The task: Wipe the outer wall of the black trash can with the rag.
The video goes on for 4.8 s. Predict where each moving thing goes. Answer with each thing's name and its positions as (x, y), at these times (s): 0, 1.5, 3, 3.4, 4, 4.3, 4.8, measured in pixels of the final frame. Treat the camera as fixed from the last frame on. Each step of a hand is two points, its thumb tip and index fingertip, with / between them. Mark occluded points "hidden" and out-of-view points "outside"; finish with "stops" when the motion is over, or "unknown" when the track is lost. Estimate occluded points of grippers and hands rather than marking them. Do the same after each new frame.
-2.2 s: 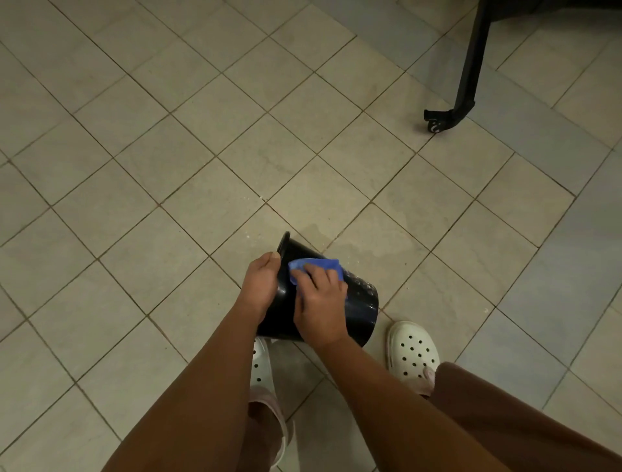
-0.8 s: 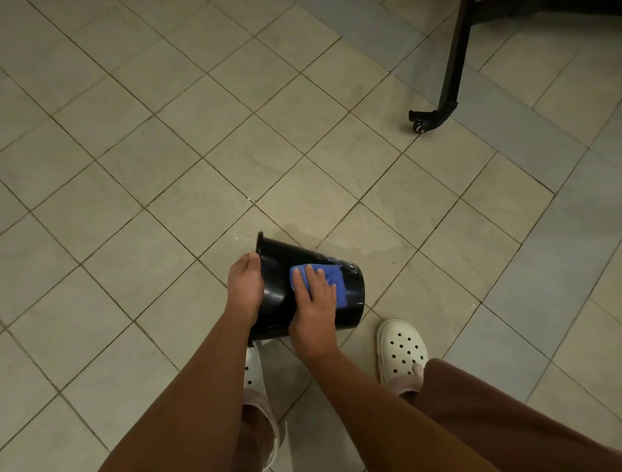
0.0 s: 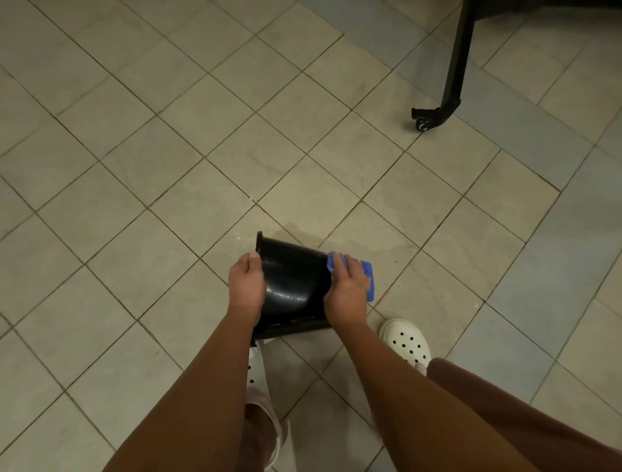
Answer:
black trash can: (305, 288) (307, 288) (293, 276) (295, 276) (291, 277) (299, 270) (295, 276)
blue rag: (353, 274) (357, 275) (331, 280) (333, 279) (324, 277) (350, 265) (344, 265)
left hand: (254, 254)/(268, 265) (252, 251)/(266, 264) (237, 225)/(255, 245) (239, 229)/(258, 255) (238, 232)/(259, 255) (254, 223)/(268, 255) (241, 233)/(262, 257)
right hand: (333, 283)/(338, 248) (332, 289)/(347, 251) (316, 312)/(317, 275) (308, 309)/(320, 271) (306, 299)/(309, 260) (339, 282)/(345, 254) (341, 282)/(342, 250)

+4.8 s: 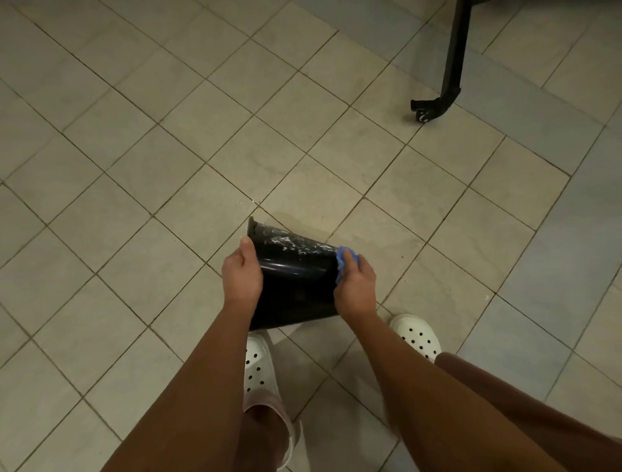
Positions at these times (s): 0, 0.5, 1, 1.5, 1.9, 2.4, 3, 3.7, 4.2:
blue rag: (348, 263) (351, 263) (354, 265) (348, 266) (344, 280) (330, 274) (350, 274) (337, 279) (335, 280)
left hand: (242, 236)/(265, 259) (258, 229)/(271, 262) (253, 232)/(269, 262) (261, 233)/(279, 248) (261, 233)/(273, 252) (253, 234)/(268, 247) (256, 232)/(264, 258) (265, 225)/(273, 248) (258, 228)/(261, 259)
right hand: (346, 280)/(346, 248) (344, 279)/(347, 247) (342, 281)/(343, 251) (337, 281)/(341, 248) (334, 291)/(335, 265) (319, 294)/(319, 259) (341, 286)/(342, 261) (326, 290)/(329, 269) (319, 300)/(323, 271)

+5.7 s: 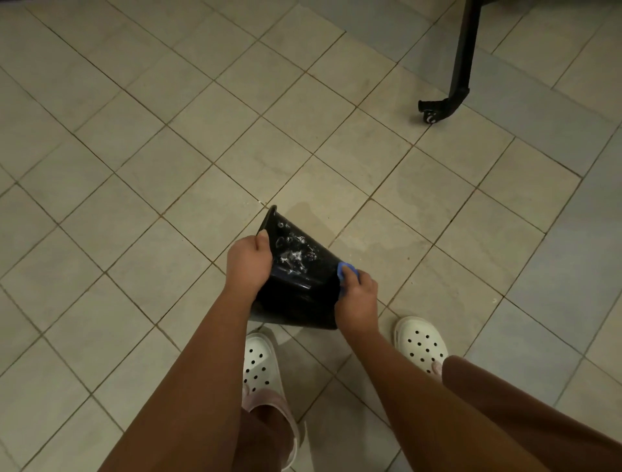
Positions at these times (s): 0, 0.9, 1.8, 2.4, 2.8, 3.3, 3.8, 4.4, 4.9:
black trash can: (302, 277) (305, 269) (302, 265) (298, 265) (299, 260) (298, 260) (299, 271) (303, 267) (305, 273)
blue rag: (349, 273) (355, 276) (352, 266) (348, 276) (349, 259) (345, 262) (335, 267) (339, 270) (341, 274)
left hand: (260, 228)/(263, 257) (260, 231)/(266, 257) (255, 234)/(262, 258) (248, 231)/(257, 255) (253, 228)/(260, 251) (255, 226)/(267, 244) (254, 231)/(263, 255) (257, 229)/(269, 252) (258, 235)/(267, 260)
right hand: (348, 295)/(345, 265) (346, 297)/(355, 265) (342, 285)/(355, 252) (329, 295)/(346, 260) (338, 271)/(347, 248) (336, 271)/(341, 250) (322, 278)/(328, 253) (312, 286)/(330, 257) (320, 290)/(332, 254)

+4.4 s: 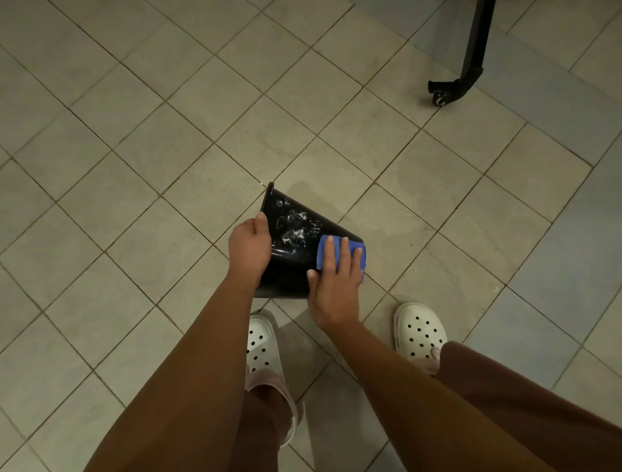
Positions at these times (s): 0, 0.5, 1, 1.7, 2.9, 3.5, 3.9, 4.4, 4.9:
black trash can: (305, 249) (307, 255) (309, 260) (312, 267) (314, 256) (312, 255) (312, 253) (316, 261) (314, 252)
blue rag: (341, 254) (344, 257) (341, 255) (314, 260) (332, 254) (318, 251) (312, 248) (307, 252) (307, 243)
left hand: (258, 210)/(271, 233) (259, 216)/(269, 241) (265, 219)/(278, 239) (272, 226)/(285, 243) (272, 223)/(287, 235) (270, 220)/(287, 232) (270, 217)/(287, 230) (273, 224)/(288, 239) (268, 221)/(289, 232)
right hand: (314, 269)/(332, 240) (322, 274)/(335, 237) (324, 273)/(330, 234) (297, 288)/(296, 252) (314, 283)/(314, 242) (299, 278)/(301, 236) (294, 275)/(294, 237) (287, 289)/(279, 244) (286, 270)/(282, 228)

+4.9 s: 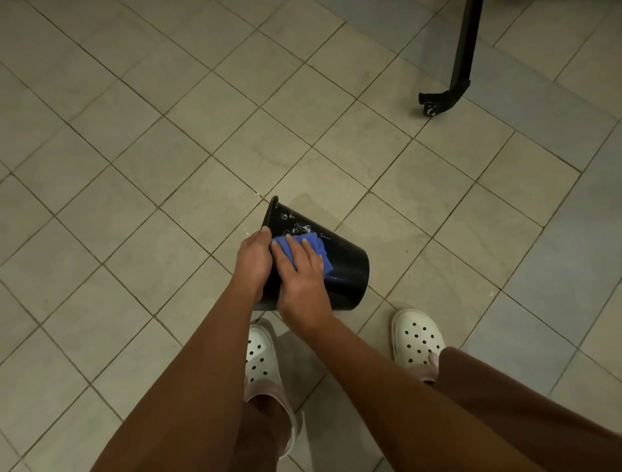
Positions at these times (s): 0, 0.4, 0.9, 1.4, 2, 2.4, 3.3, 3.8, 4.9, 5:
blue rag: (302, 253) (314, 264) (321, 258) (338, 266) (329, 272) (350, 272) (333, 252) (339, 253) (331, 272) (310, 269)
right hand: (282, 280)/(278, 239) (297, 291)/(294, 246) (306, 278)/(307, 247) (318, 275)/(330, 252) (308, 281)/(316, 253) (332, 276)/(342, 256) (318, 264)/(327, 229) (320, 267)/(333, 228) (306, 296)/(317, 252) (289, 299)/(290, 255)

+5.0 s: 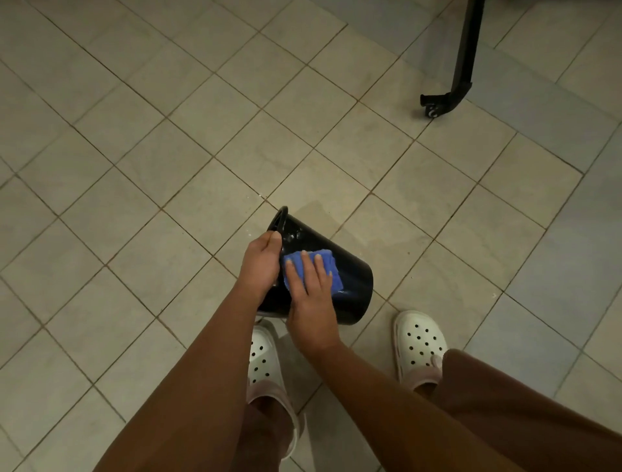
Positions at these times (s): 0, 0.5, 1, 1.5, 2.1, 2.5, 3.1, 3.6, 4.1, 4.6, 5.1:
blue rag: (312, 271) (312, 265) (315, 258) (316, 249) (322, 233) (321, 257) (315, 236) (309, 234) (324, 260) (323, 250) (348, 270)
left hand: (275, 232)/(289, 246) (273, 235)/(287, 248) (271, 234)/(286, 247) (280, 236)/(293, 250) (285, 236)/(296, 251) (279, 235)/(295, 249) (286, 234)/(297, 248) (287, 235)/(302, 241) (283, 238)/(293, 255) (285, 238)/(296, 252) (270, 227)/(283, 238)
right hand: (291, 300)/(292, 256) (292, 298)/(289, 252) (293, 279)/(298, 235) (300, 267)/(299, 227) (315, 253)/(315, 215) (309, 279)/(309, 244) (316, 249)/(307, 224) (309, 249)/(302, 221) (294, 281)/(308, 235) (301, 265)/(311, 224) (317, 294)/(344, 251)

